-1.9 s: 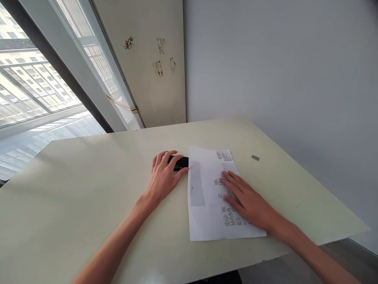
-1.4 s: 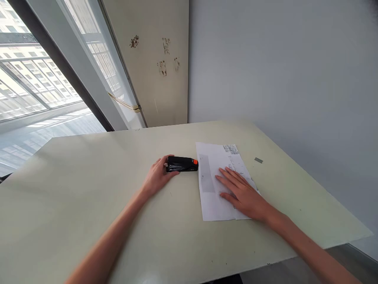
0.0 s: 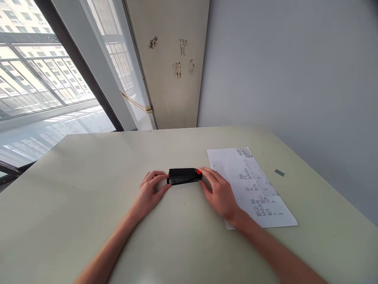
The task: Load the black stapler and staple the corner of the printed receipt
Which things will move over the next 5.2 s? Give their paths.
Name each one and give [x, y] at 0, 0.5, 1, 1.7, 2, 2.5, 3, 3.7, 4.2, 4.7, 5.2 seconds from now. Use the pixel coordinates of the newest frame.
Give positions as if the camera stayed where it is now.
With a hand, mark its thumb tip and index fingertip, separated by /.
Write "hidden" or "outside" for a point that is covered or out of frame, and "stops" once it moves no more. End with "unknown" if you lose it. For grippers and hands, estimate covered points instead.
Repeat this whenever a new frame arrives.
black stapler: [185, 176] [184, 176] [184, 176] [184, 176] [184, 177] [186, 194] [188, 194] [187, 196] [187, 197] [186, 202] [190, 190]
left hand: [170, 185]/[170, 178] [146, 168]/[154, 171] [147, 169]/[155, 172] [141, 167]/[150, 170] [155, 173]/[162, 174] [152, 174]/[167, 183] [152, 172]/[168, 172] [156, 176]/[167, 171] [157, 177]/[165, 172] [160, 179]/[159, 174] [147, 171]/[147, 181]
right hand: [203, 181]/[196, 168] [205, 183]/[195, 168] [208, 183]/[195, 169] [206, 183]/[196, 173] [203, 184]/[197, 175] [188, 199]/[192, 194] [192, 187]/[195, 202] [192, 187]/[190, 203] [193, 187]/[189, 203] [191, 193]/[190, 210] [195, 187]/[201, 199]

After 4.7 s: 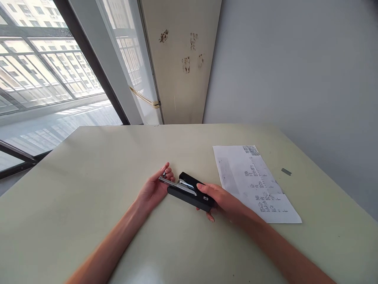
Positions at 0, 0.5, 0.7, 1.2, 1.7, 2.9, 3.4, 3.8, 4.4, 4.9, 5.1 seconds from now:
printed paper receipt: [252, 182] [252, 182] [252, 182] [252, 182] [252, 182] [252, 182] [252, 182] [252, 182] [252, 182] [223, 175] [212, 180]
black stapler: [192, 192] [197, 181] [196, 181] [195, 182] [175, 150] [167, 142] stops
strip of staples: hidden hidden hidden hidden [156, 179] [252, 164] [276, 164] [268, 167] [263, 170] [242, 171] [232, 174]
left hand: [167, 170]/[167, 165] [155, 162]/[155, 171] [160, 163]/[170, 166] [167, 169]/[182, 175] [151, 165]/[159, 166] [172, 170]/[185, 175] [173, 170]/[182, 174] [175, 169]/[182, 173] [173, 168]/[179, 172] stops
right hand: [197, 184]/[195, 200] [202, 178]/[206, 190] [201, 179]/[204, 189] [200, 181]/[202, 188] [177, 152]/[180, 151] [251, 167]/[252, 166] [277, 165]/[280, 161] [268, 169]/[268, 165] [271, 170]/[267, 168] [256, 177]/[244, 170] [249, 184]/[234, 174]

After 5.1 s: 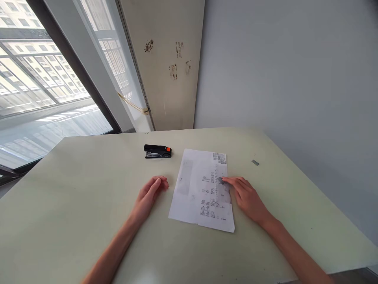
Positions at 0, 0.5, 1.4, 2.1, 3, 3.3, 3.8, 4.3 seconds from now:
printed paper receipt: [203, 187] [167, 221] [143, 213] [147, 206] stops
black stapler: [158, 151] [158, 151] [158, 151] [162, 152] [202, 186] stops
strip of staples: [221, 180] [179, 201] [162, 196] [162, 196] [162, 196] [162, 196] [162, 196] hidden
left hand: [161, 180]/[168, 184] [159, 199]/[159, 181] [141, 173]/[139, 165] [162, 154]/[159, 149] [195, 195]/[192, 177] [166, 204]/[160, 178] [176, 200]/[172, 176] [185, 198]/[187, 184]
right hand: [237, 189]/[222, 180] [200, 214]/[179, 201] [193, 198]/[188, 200] [198, 198]/[192, 197] [218, 175]/[215, 173] [217, 173]/[214, 173] [215, 173]/[212, 174] [216, 173]/[211, 174]

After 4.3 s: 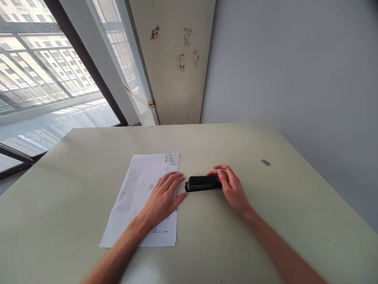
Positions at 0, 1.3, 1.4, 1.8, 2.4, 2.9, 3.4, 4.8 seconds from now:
strip of staples: hidden hidden hidden hidden [163, 188] [165, 178] [164, 175] [179, 190]
left hand: [186, 195]/[188, 180] [185, 191]/[186, 189] [186, 192]/[186, 190] [177, 186]/[177, 184] [165, 193]/[165, 187] [163, 181]/[166, 180] [160, 179]/[169, 172] [174, 191]/[177, 190]
right hand: [220, 170]/[214, 171] [208, 184]/[204, 177] [203, 191]/[201, 182] [210, 185]/[208, 178] stops

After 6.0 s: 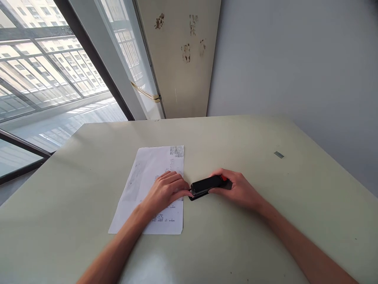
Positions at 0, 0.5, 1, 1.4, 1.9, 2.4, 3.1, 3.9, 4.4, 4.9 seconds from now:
printed paper receipt: [153, 188] [153, 188] [154, 187] [157, 190] [176, 204] [176, 206] [188, 223] stops
black stapler: [209, 186] [228, 160] [227, 159] [226, 159] [223, 164] [224, 165] [222, 174] [214, 173] stops
left hand: [193, 193]/[187, 190] [170, 170]/[168, 162] [168, 150]/[165, 147] [174, 148]/[169, 150] [192, 154]/[185, 156] [193, 182]/[197, 171] [207, 202]/[213, 185] [205, 202]/[209, 186] stops
right hand: [210, 189]/[212, 182] [229, 163]/[231, 158] [229, 163]/[230, 158] [228, 163]/[229, 158] [223, 167]/[223, 162] [224, 168]/[223, 163] [219, 154]/[216, 160] [204, 160]/[196, 166] [201, 150]/[200, 158] [197, 155]/[198, 159]

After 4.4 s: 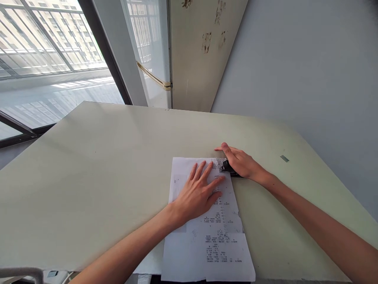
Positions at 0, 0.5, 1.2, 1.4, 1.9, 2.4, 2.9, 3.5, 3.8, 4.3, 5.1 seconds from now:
printed paper receipt: [205, 215] [205, 215] [205, 215] [205, 215] [205, 215] [205, 215] [205, 215] [205, 215] [205, 215] [205, 215] [176, 215]
black stapler: [234, 168] [231, 169] [231, 170] [231, 170] [231, 169] [231, 169] [230, 169] [239, 169] [239, 168] [240, 171] [211, 149]
left hand: [220, 193]/[226, 179] [221, 194]/[225, 179] [220, 193]/[224, 178] [221, 193]/[224, 178] [221, 193]/[224, 178] [221, 193]/[224, 178] [220, 193]/[224, 178] [219, 193]/[224, 177] [220, 192]/[224, 177] [203, 184]/[205, 170] [161, 175]/[151, 169]
right hand: [223, 144]/[215, 151] [217, 148]/[212, 153] [217, 149]/[214, 151] [217, 148]/[214, 151] [219, 148]/[214, 151] [218, 148]/[214, 151] [218, 149]/[214, 152] [214, 154]/[211, 149] [211, 153]/[209, 147] [244, 176]/[239, 165] [218, 155]/[216, 148]

